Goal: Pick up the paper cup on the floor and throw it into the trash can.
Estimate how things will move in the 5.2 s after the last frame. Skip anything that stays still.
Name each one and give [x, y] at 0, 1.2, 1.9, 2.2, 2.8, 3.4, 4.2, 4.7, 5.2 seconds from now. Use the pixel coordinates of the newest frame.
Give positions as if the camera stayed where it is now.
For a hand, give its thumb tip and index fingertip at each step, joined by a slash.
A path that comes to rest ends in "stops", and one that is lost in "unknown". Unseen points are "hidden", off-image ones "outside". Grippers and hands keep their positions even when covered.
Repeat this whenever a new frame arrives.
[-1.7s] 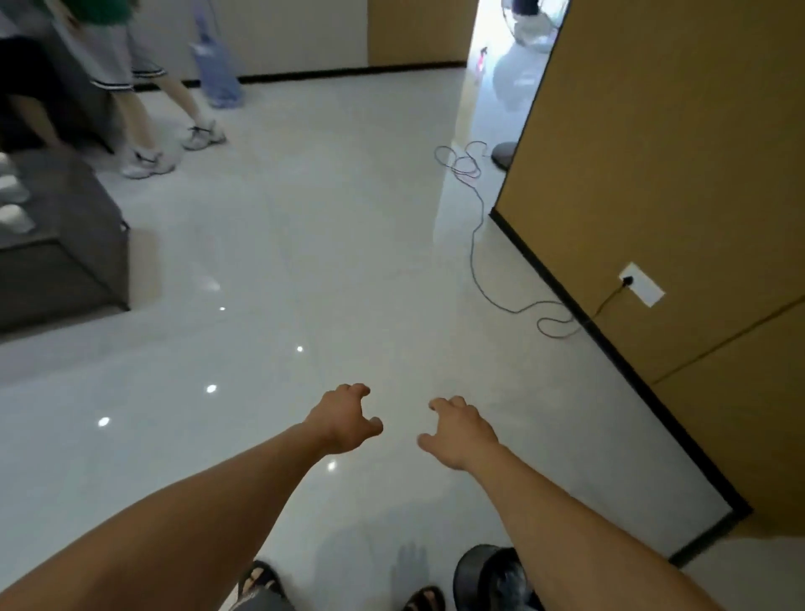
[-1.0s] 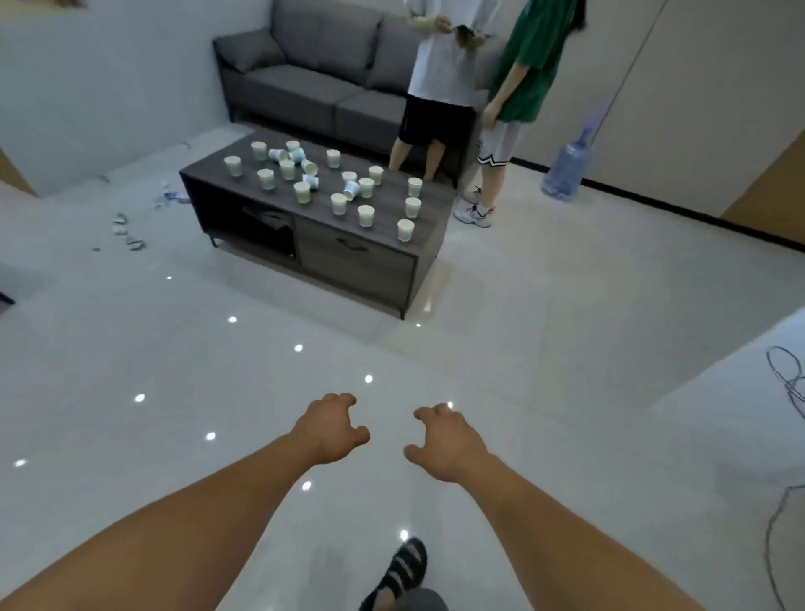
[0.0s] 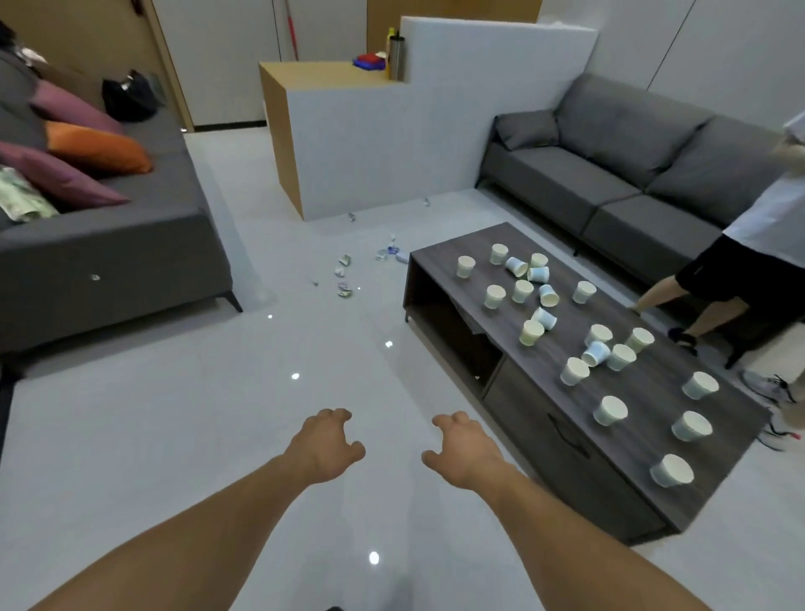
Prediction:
crushed green and white paper cup: [345, 294] [345, 294] [345, 294] [345, 294] [335, 285] [310, 294] [301, 277] [314, 194] [332, 168]
small crumpled lilac paper: [342, 285] [342, 285] [342, 285] [342, 285] [342, 285] [335, 288] [319, 271] [333, 194] [347, 171]
left hand: [361, 442]/[344, 410] [324, 190]/[315, 189] [325, 211]/[318, 216] [329, 255]/[324, 258] [338, 272]/[335, 277] [311, 285]/[308, 285] [301, 266]/[298, 268] [315, 185]/[312, 186] [331, 157]/[333, 159]
right hand: [425, 451]/[435, 415] [355, 198]/[363, 193] [345, 218]/[351, 218] [340, 268]/[348, 266] [331, 280]/[336, 275] [333, 286]/[336, 285] [321, 269]/[321, 269] [335, 191]/[335, 192] [347, 169]/[351, 170]

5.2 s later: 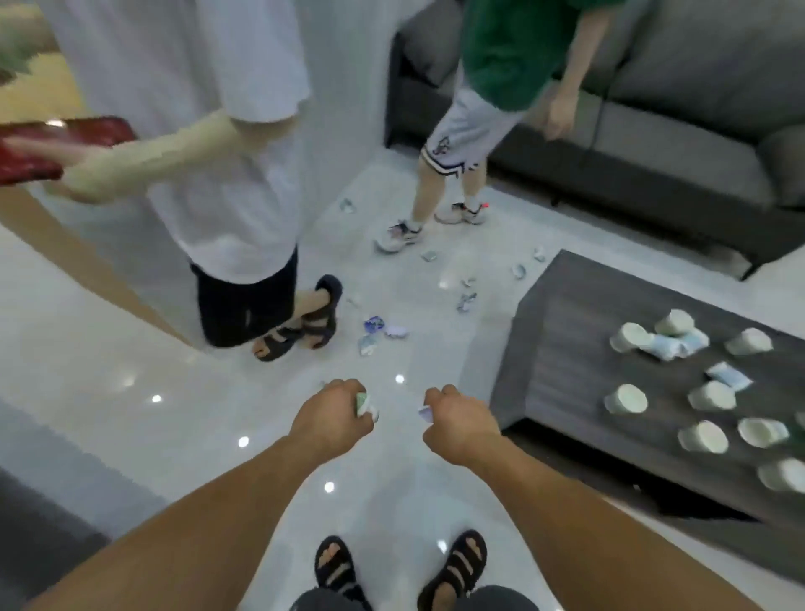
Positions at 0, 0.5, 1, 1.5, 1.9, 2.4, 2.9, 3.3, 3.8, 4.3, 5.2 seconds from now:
crushed green and white paper cup: [365, 404] outside outside outside hidden hidden hidden hidden hidden hidden hidden
small crumpled lilac paper: [425, 412] outside outside hidden hidden hidden hidden hidden hidden hidden hidden
left hand: [376, 410]/[363, 393] outside outside unknown
right hand: [438, 423]/[430, 403] outside outside unknown

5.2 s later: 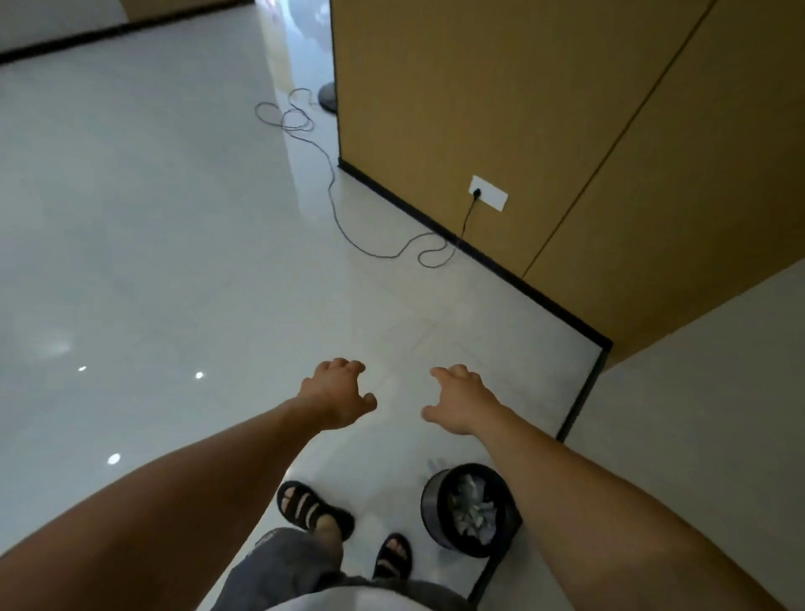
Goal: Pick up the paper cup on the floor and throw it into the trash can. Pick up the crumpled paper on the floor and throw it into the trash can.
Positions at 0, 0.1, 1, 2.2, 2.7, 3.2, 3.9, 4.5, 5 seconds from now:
left hand: [374, 395]/[361, 361] [315, 399]/[299, 366] outside unknown
right hand: [420, 410]/[433, 364] [382, 411]/[391, 361] outside unknown

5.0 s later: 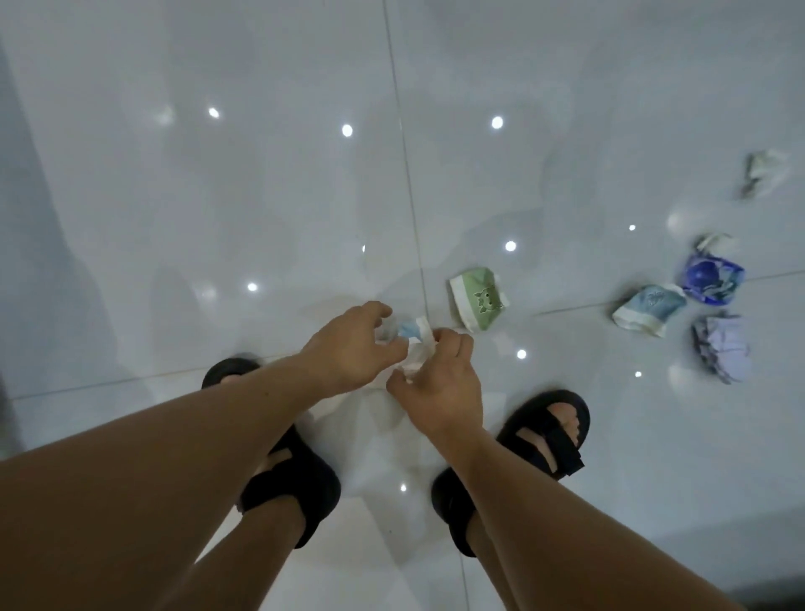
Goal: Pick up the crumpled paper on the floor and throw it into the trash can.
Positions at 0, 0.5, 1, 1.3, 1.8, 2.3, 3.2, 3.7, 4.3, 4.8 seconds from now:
crushed blue and white paper cup: [405, 338] [377, 282] [435, 256] hidden hidden hidden hidden hidden hidden hidden
flattened green paper cup: [477, 299] [472, 294] [608, 275] hidden hidden hidden hidden hidden hidden hidden
left hand: [409, 338]/[389, 306] [379, 288]/[373, 278] [437, 263]/[440, 238] unknown
right hand: [393, 373]/[430, 338] [448, 321]/[486, 253] [598, 323]/[631, 209] unknown

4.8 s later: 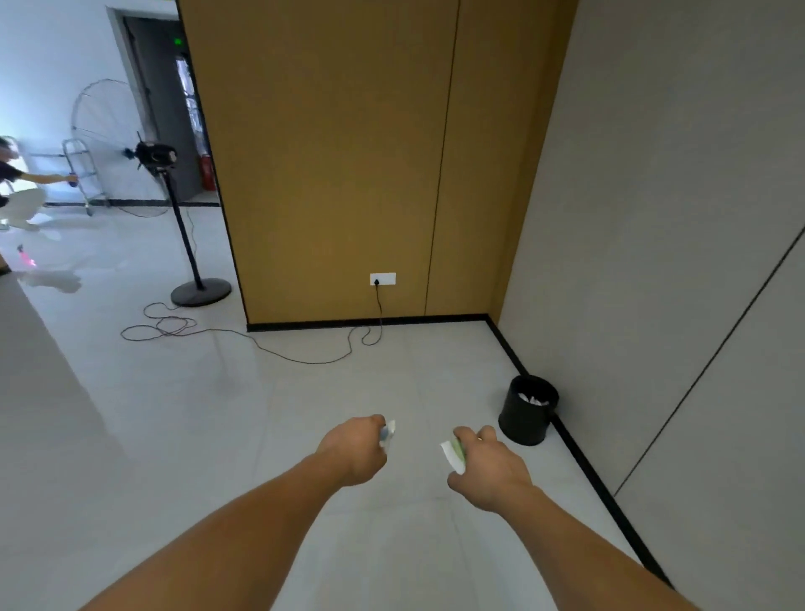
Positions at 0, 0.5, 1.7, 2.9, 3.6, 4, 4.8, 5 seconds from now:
crushed blue and white paper cup: [387, 433] [499, 347] [543, 348] hidden hidden hidden hidden hidden
flattened green paper cup: [454, 454] [548, 364] [562, 352] hidden hidden hidden hidden hidden
left hand: [381, 440]/[379, 437] [496, 353]/[493, 348] [543, 347]/[538, 348] [502, 294]/[487, 289] [478, 356]/[452, 365] [511, 547]/[486, 604] unknown
right hand: [448, 475]/[454, 431] [546, 375]/[548, 352] [560, 354]/[562, 348] [525, 302]/[519, 294] [486, 343]/[458, 338] [498, 492]/[449, 498] unknown

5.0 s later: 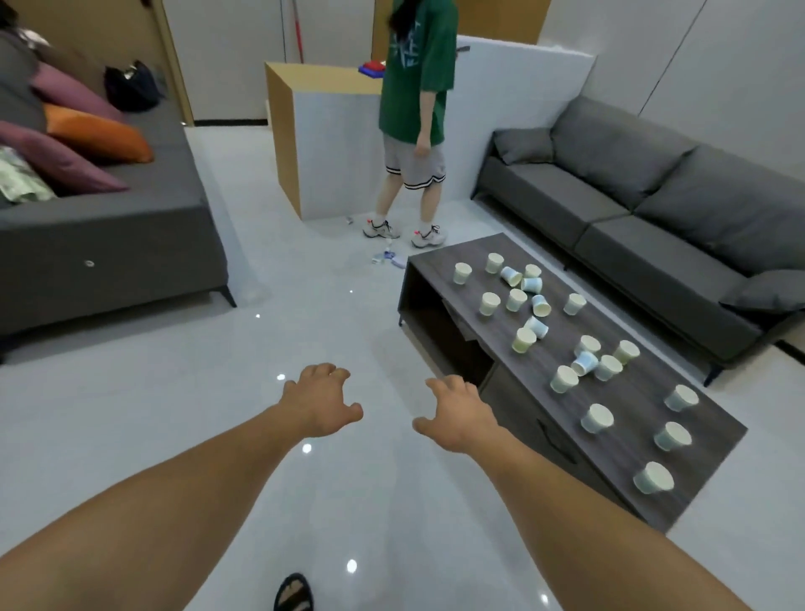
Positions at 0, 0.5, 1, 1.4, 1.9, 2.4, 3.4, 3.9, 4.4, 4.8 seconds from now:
large crumpled lilac paper: [398, 263] [398, 263] [398, 263] [398, 263] [398, 263] [398, 263] [390, 251] [361, 246] [368, 232] [392, 172]
flattened blue paper cup: [377, 259] [377, 259] [377, 259] [377, 259] [377, 259] [377, 259] [377, 259] [377, 259] [382, 243] [407, 178]
left hand: [360, 403]/[345, 368] [356, 268]/[347, 251] [348, 197]/[339, 188] [346, 159]/[342, 154] [372, 143]/[368, 140] [383, 165]/[381, 167] [389, 240]/[387, 243] [363, 243]/[361, 242] [370, 229]/[367, 227] [393, 167]/[391, 168]
right hand: [416, 417]/[431, 376] [397, 281]/[411, 262] [376, 203]/[384, 193] [369, 173]/[380, 168] [392, 156]/[401, 152] [397, 177]/[405, 177] [388, 248]/[393, 245] [378, 255]/[379, 249] [384, 243]/[384, 241] [407, 178]/[409, 176]

